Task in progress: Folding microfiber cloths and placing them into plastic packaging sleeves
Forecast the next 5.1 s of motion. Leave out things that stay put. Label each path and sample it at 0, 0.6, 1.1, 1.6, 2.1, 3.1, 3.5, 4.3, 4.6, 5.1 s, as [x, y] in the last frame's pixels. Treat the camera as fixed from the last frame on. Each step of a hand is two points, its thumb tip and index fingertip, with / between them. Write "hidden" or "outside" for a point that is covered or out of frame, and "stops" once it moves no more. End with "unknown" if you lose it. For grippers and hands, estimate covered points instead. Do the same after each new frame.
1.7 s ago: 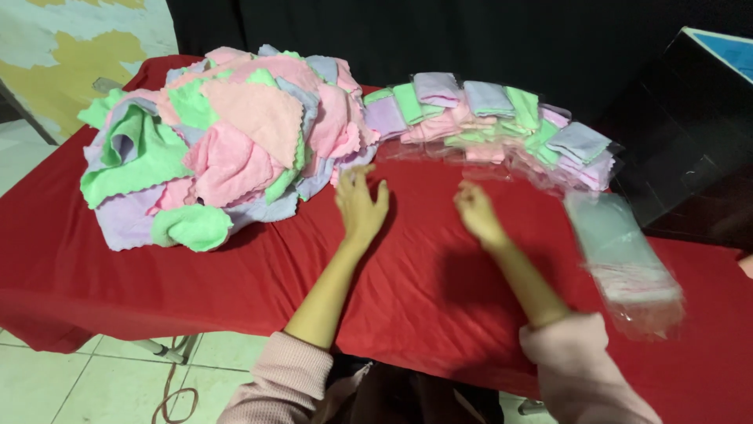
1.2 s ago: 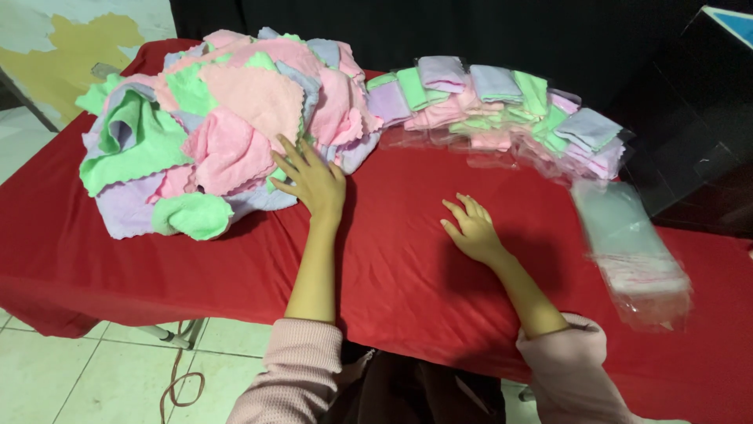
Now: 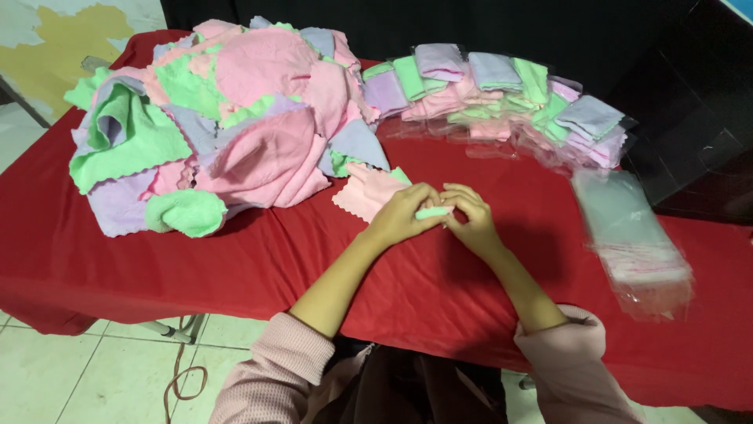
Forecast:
pink and green cloth: [379, 194] [461, 177] [459, 180] [458, 186] [457, 185] [456, 185] [459, 183] [451, 225] stops
left hand: [442, 219]/[439, 205] [395, 178]/[400, 158] [384, 156]/[362, 171] [388, 160]/[380, 161] [386, 161]/[375, 165] [385, 161]/[373, 168] [379, 157]/[377, 159] [392, 202]/[385, 193] [394, 230]/[389, 191] [392, 234]/[379, 182]
right hand: [436, 213]/[440, 208] [518, 187]/[521, 166] [524, 175]/[529, 173] [519, 183]/[522, 182] [524, 186]/[526, 190] [526, 185]/[525, 183] [529, 188]/[529, 183] [514, 192]/[524, 173] [419, 238]/[413, 210] [482, 194]/[491, 176]

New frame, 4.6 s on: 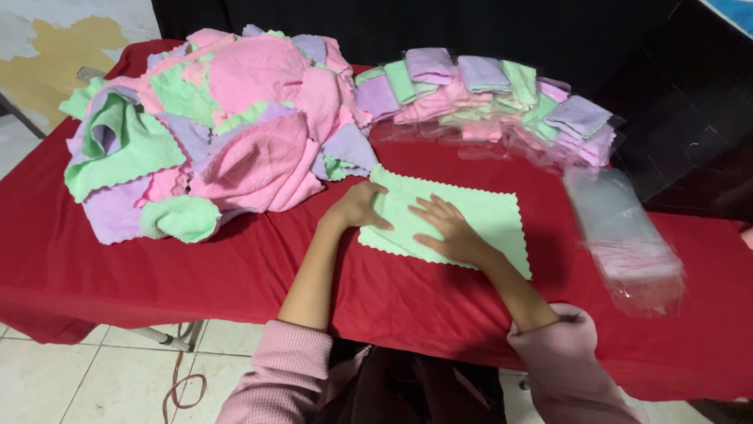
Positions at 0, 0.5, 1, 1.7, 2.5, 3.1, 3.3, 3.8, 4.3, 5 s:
pink and green cloth: [445, 226] [441, 224] [464, 227] [464, 228] [465, 230] [467, 231] [466, 227] [433, 226] stops
left hand: [390, 231]/[385, 193] [388, 235]/[375, 184] [427, 220]/[431, 175] [417, 250]/[424, 212] [422, 269]/[425, 211] [420, 270]/[430, 218] [420, 268]/[428, 216] [431, 226]/[419, 229] [422, 238]/[429, 210] [424, 254]/[426, 213]
right hand: [415, 238]/[409, 211] [477, 193]/[485, 176] [447, 192]/[448, 188] [440, 212]/[438, 191] [410, 216]/[408, 191] [504, 221]/[529, 202] [491, 206]/[503, 185] [427, 203]/[440, 176] [422, 226]/[424, 193] [435, 255]/[434, 195]

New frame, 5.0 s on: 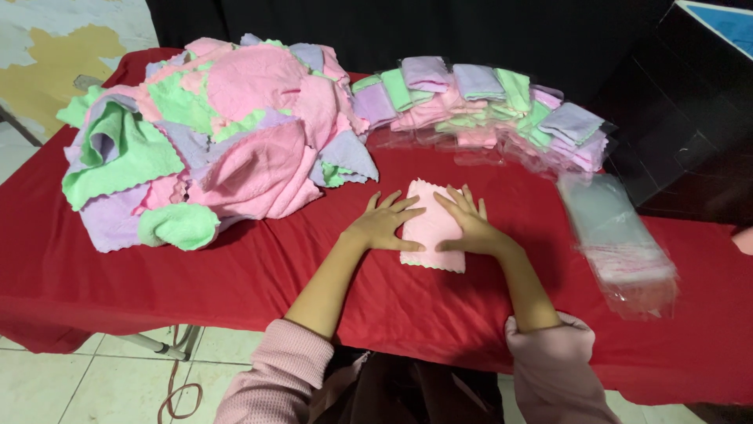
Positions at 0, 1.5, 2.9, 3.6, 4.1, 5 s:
pink and green cloth: [433, 226] [435, 218] [434, 213] [428, 215] [434, 207] [431, 208]
left hand: [422, 253]/[424, 213] [408, 230]/[407, 227] [425, 226]/[435, 202] [412, 234]/[424, 201] [414, 214]/[413, 205] [412, 198]/[407, 192]
right hand: [433, 254]/[432, 195] [459, 238]/[453, 232] [452, 199]/[445, 185] [435, 239]/[431, 202] [449, 217]/[441, 197] [451, 200]/[452, 190]

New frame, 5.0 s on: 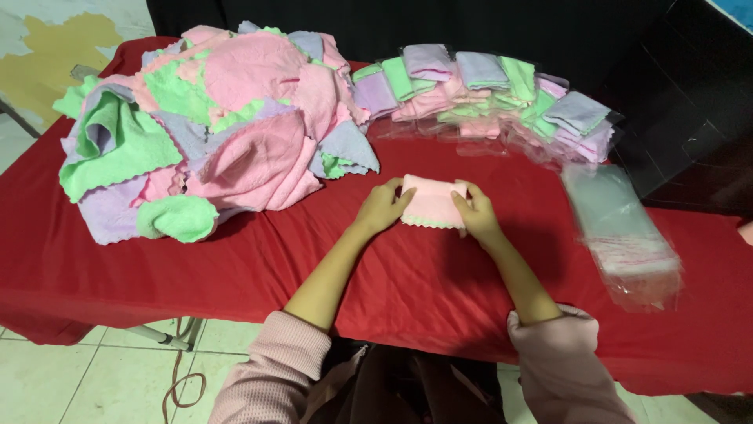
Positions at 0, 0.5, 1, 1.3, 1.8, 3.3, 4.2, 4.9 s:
pink and green cloth: [433, 201] [436, 215] [437, 214] [437, 214] [434, 216] [444, 217] [450, 210] [448, 212]
clear plastic sleeve: hidden hidden [619, 230] [602, 210] [458, 171] [407, 152] [405, 159] [414, 158]
left hand: [413, 191]/[409, 185] [425, 220]/[432, 201] [426, 220]/[432, 198] [426, 220]/[432, 199] [434, 209]/[434, 185] [416, 178]/[414, 171] [431, 197]/[430, 191] [424, 185]/[433, 177]
right hand: [454, 193]/[455, 183] [566, 192]/[580, 192] [601, 219]/[597, 216] [572, 194]/[573, 193] [478, 182]/[471, 173] [449, 197]/[450, 188] [460, 187]/[458, 184] [457, 188]/[456, 182]

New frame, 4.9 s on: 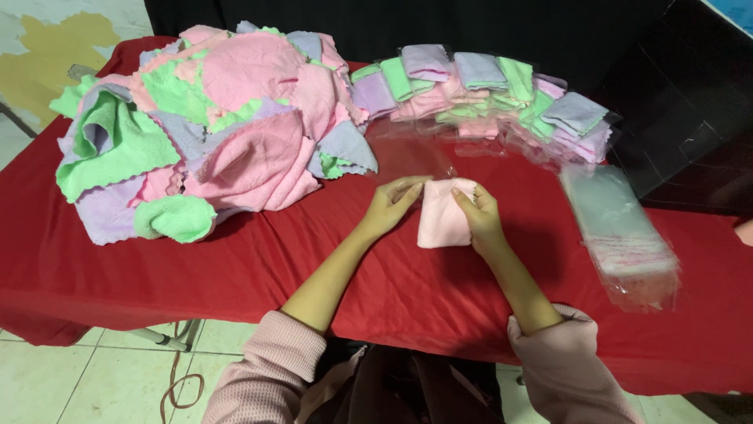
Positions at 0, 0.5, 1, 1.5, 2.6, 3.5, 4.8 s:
pink and green cloth: [446, 213] [446, 217] [435, 218] [434, 219] [431, 205] [431, 192] [423, 179]
left hand: [422, 186]/[431, 178] [429, 200]/[436, 180] [427, 198]/[434, 171] [432, 207]/[433, 176] [421, 190]/[420, 171] [416, 179]/[406, 153] [425, 207]/[422, 189]
right hand: [455, 189]/[454, 183] [451, 191]/[457, 184] [450, 189]/[442, 181] [452, 192]/[463, 193] [477, 179]/[480, 183] [446, 193]/[438, 191] [449, 194]/[452, 199]

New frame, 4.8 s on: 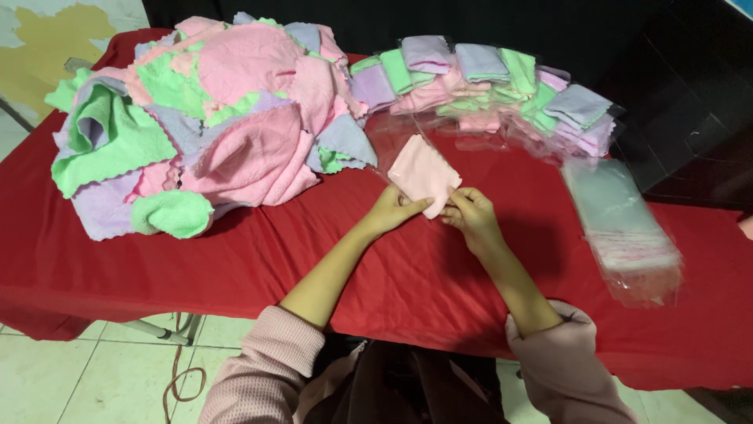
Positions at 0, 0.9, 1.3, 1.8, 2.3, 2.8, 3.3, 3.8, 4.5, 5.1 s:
pink and green cloth: [424, 174] [394, 154] [429, 176] [539, 95] [572, 84] stops
clear plastic sleeve: [409, 159] [401, 161] [428, 185] [536, 104] [567, 91] stops
lavender and green cloth: [344, 143] [344, 143] [344, 143] [344, 143] [344, 143] [344, 143] [347, 135] [343, 134] [401, 178] [408, 187]
left hand: [426, 202]/[423, 184] [421, 187]/[422, 177] [434, 214]/[436, 191] [423, 215]/[419, 190] [421, 213]/[419, 189] [395, 185]/[391, 165] [359, 170]/[360, 153] [358, 168]/[359, 140] [420, 195]/[434, 178] [419, 207]/[432, 193]
right hand: [450, 189]/[452, 194] [480, 177]/[473, 172] [444, 191]/[447, 189] [547, 112]/[553, 117] [563, 128]/[574, 125] [458, 206]/[461, 188] [455, 205]/[458, 185] [456, 208]/[457, 187] [469, 192]/[480, 172] [433, 232]/[435, 196]

